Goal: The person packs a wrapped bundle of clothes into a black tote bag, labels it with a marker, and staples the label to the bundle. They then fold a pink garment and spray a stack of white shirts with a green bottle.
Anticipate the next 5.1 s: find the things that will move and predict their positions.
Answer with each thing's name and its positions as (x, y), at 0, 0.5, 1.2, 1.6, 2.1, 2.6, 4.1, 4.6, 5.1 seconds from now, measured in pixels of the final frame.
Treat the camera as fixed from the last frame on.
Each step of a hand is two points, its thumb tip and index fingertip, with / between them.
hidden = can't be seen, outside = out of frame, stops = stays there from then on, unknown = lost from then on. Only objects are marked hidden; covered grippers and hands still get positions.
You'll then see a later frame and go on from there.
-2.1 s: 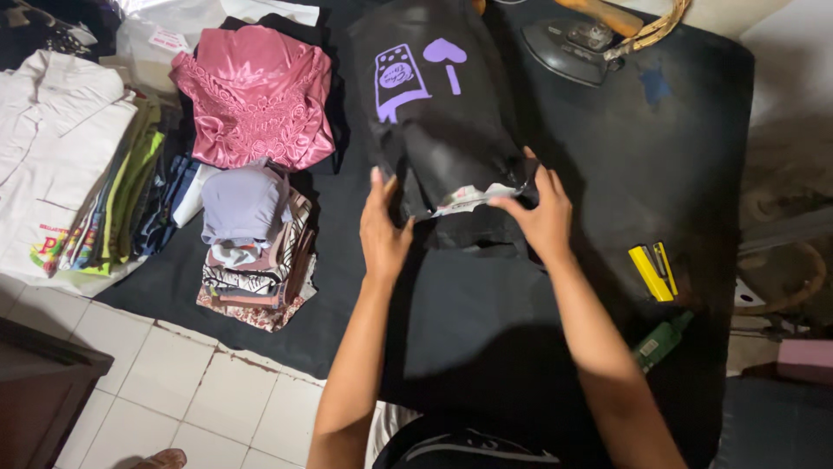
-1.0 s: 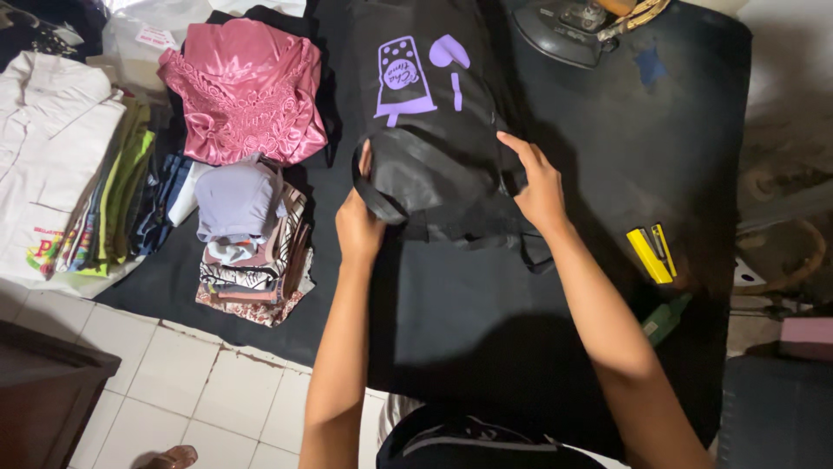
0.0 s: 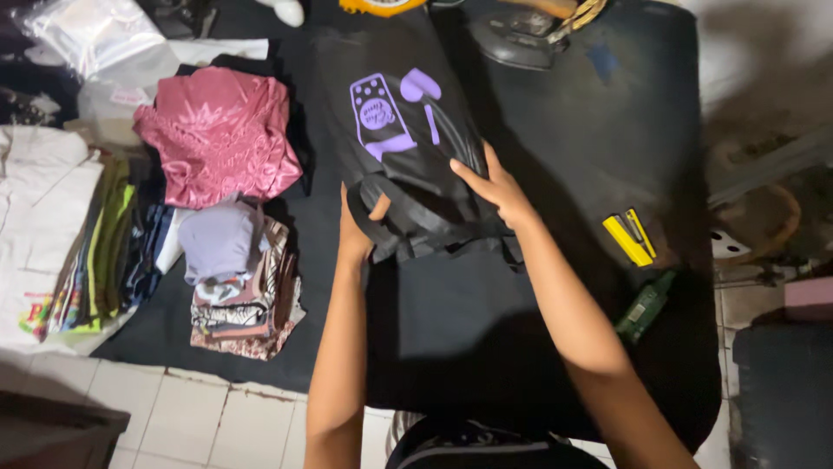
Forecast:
black tote bag with purple print: (410, 137) (556, 153) (655, 79) (657, 31) (667, 34) (670, 32) (599, 98) stops
pink satin garment on folded black clothes: (219, 135) (219, 135) (219, 135) (219, 135) (219, 135) (219, 135) (219, 135) (219, 135) (337, 159)
left hand: (390, 198)/(359, 168) (518, 249)/(479, 180) (612, 150)/(575, 81) (621, 96)/(573, 40) (588, 133)/(634, 60) (584, 105)/(633, 41) (463, 279)/(453, 248) (317, 271)/(291, 255) (311, 240)/(279, 234)
right hand: (455, 166)/(475, 136) (589, 219)/(623, 192) (630, 161)/(710, 115) (636, 108)/(708, 62) (651, 137)/(695, 66) (700, 120)/(720, 81) (465, 238)/(467, 217) (351, 191)/(384, 171) (377, 188)/(385, 166)

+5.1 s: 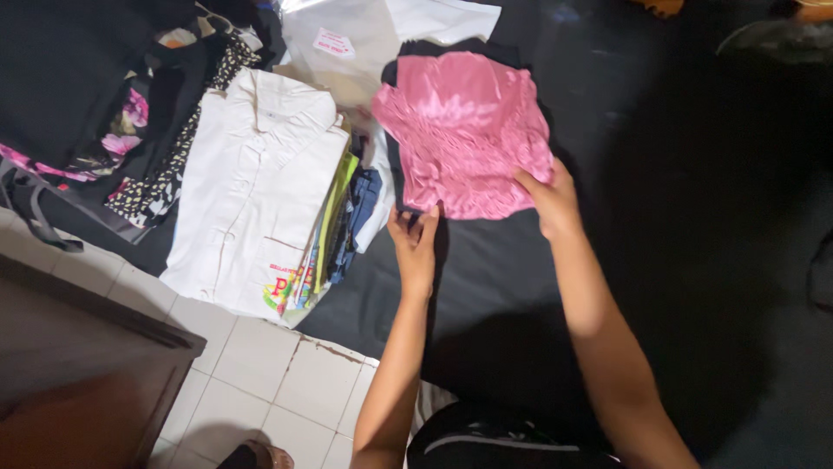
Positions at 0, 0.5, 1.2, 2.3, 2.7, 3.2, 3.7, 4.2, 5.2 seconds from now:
pink satin garment on folded black clothes: (466, 134) (560, 203) (554, 252) (560, 249) (569, 255) (573, 251) (602, 236) (602, 236) (601, 176)
left hand: (437, 216)/(399, 203) (500, 240)/(484, 207) (488, 306)/(450, 266) (514, 189)/(485, 160) (520, 185)/(497, 156) (564, 177)/(559, 144) (556, 235)/(551, 202) (600, 248)/(594, 210) (550, 138)/(537, 106)
right hand: (513, 171)/(523, 149) (597, 252)/(607, 244) (641, 292)/(651, 278) (614, 191)/(608, 186) (627, 190)/(634, 162) (597, 168)/(604, 144) (659, 239)/(671, 219) (645, 257)/(673, 233) (611, 165)/(637, 132)

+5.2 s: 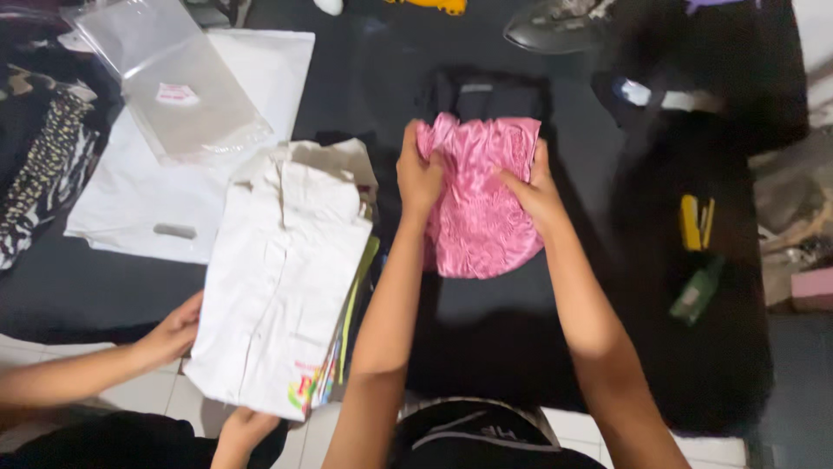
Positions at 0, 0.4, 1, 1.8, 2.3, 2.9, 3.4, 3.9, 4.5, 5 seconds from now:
pink satin garment on folded black clothes: (479, 189) (421, 83) (389, 90) hidden hidden hidden hidden hidden hidden hidden
stack of folded shirts with white shirt on top: (286, 280) (286, 280) (286, 280) (286, 280) (357, 376) (607, 318) (634, 280) (634, 266) (593, 307) (593, 307)
white tote bag with red print: (325, 163) (325, 163) (325, 163) (331, 310) (334, 391) (475, 236) (515, 222) (493, 202) (468, 219) (423, 227)
left hand: (436, 152)/(418, 122) (392, 46)/(348, 13) (438, 80)/(396, 54) (252, 340)/(241, 310) (320, 323)/(303, 297) (520, 312)/(485, 288) (541, 286)/(507, 266) (484, 227)/(469, 210) (394, 190)/(403, 170) (339, 200)/(327, 172)
right hand: (496, 172)/(516, 135) (446, 68)/(468, 55) (468, 153)/(472, 137) (422, 338)/(427, 313) (439, 312)/(435, 311) (614, 292)/(585, 283) (655, 274)/(634, 266) (552, 279)/(571, 242) (449, 273)/(477, 223) (393, 247)/(422, 208)

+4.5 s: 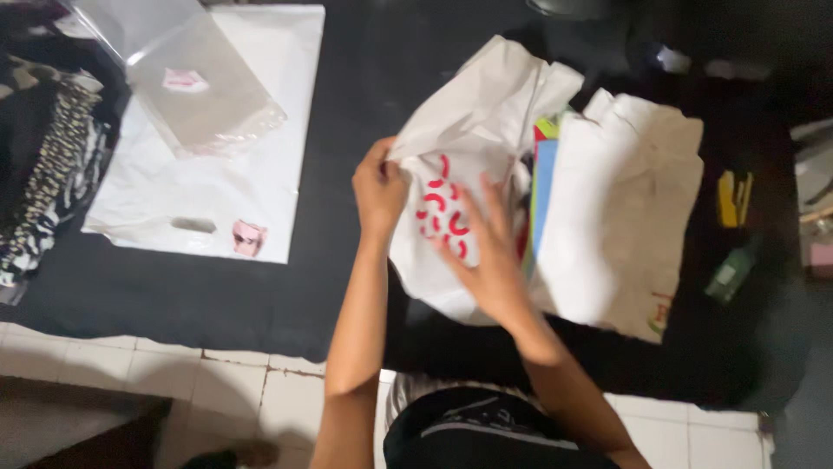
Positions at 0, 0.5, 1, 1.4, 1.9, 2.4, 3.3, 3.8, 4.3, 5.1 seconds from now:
white tote bag with red print: (462, 182) (419, 194) (406, 178) (430, 204) (393, 160) (363, 127) (322, 128) (351, 114) (308, 116) (308, 116)
left hand: (378, 157)/(384, 133) (321, 174)/(303, 144) (359, 166)/(340, 132) (404, 225)/(387, 179) (434, 220)/(401, 175) (366, 211)/(348, 143) (431, 212)/(391, 165) (432, 208)/(412, 146) (496, 225)/(488, 180) (591, 249)/(581, 202)
right hand: (440, 242)/(467, 184) (383, 219)/(411, 175) (368, 185)/(380, 142) (448, 186)/(504, 141) (452, 148)/(454, 101) (395, 105)/(441, 41) (389, 110)/(386, 60) (418, 139)/(426, 117) (537, 207)/(543, 174) (655, 253)/(681, 227)

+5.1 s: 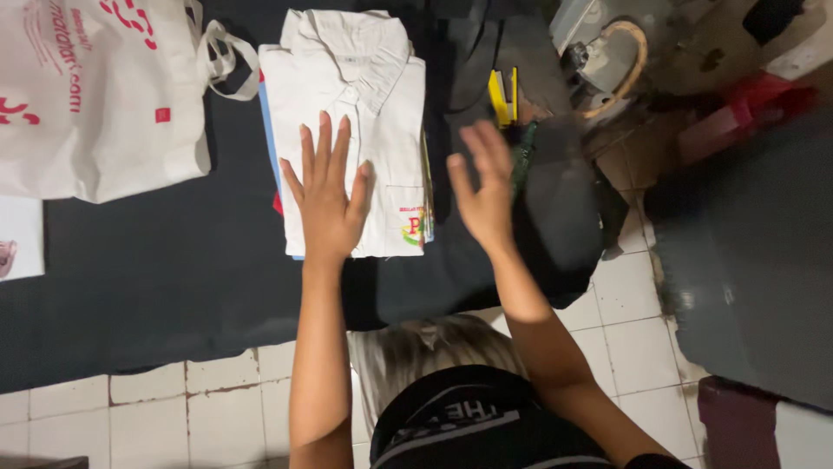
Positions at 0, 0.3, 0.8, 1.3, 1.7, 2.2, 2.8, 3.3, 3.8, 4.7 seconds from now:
green spray bottle: (523, 159) (508, 175) (475, 211) (417, 208) (371, 134) (352, 136) (336, 193) (353, 211) (386, 165) (340, 184)
left hand: (371, 169)/(349, 123) (371, 173)/(351, 128) (373, 172)/(354, 129) (372, 161)/(348, 113) (371, 141)/(340, 87) (242, 200)/(246, 178) (273, 220)/(269, 224) (260, 218)/(259, 219) (267, 220)/(252, 205) (294, 190)/(290, 181)
right hand: (453, 166)/(467, 136) (495, 176)/(521, 143) (488, 175)/(458, 148) (411, 185)/(424, 142) (361, 128)/(377, 79) (352, 135)/(361, 99) (336, 197)/(338, 164) (350, 211)/(357, 180) (382, 160)/(395, 130) (323, 184)/(336, 176)

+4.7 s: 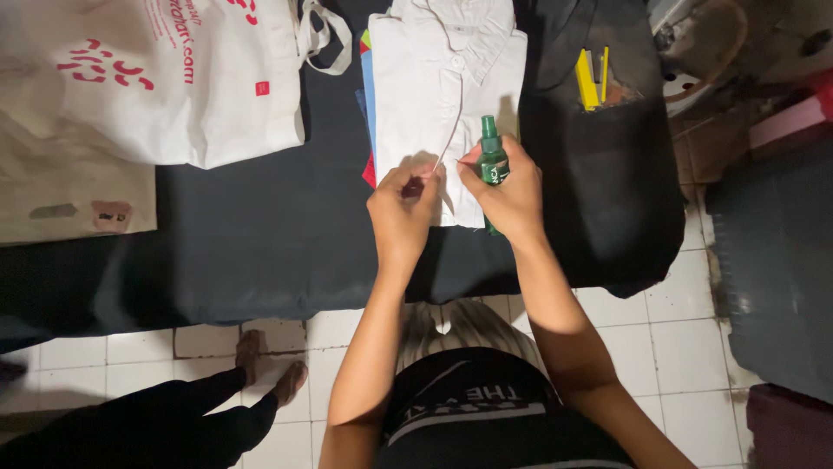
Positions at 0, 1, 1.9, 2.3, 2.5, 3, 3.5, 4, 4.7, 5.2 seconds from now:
green spray bottle: (493, 169) (487, 163) (485, 162) (482, 163) (480, 164) (476, 163) (483, 173) (484, 166) (481, 172) (489, 172)
left hand: (437, 172)/(429, 161) (437, 172)/(432, 158) (430, 169)/(422, 144) (434, 169)/(424, 139) (433, 170)/(423, 141) (423, 166)/(419, 145) (443, 179)/(420, 148) (440, 177)/(427, 150) (440, 177)/(433, 144) (448, 160)/(439, 146)
right hand: (461, 165)/(476, 157) (452, 165)/(468, 153) (450, 164)/(466, 154) (445, 166)/(462, 155) (445, 167)/(462, 155) (441, 160)/(458, 152) (445, 167)/(461, 161) (449, 160)/(466, 156) (452, 182)/(470, 165) (454, 177)/(471, 161)

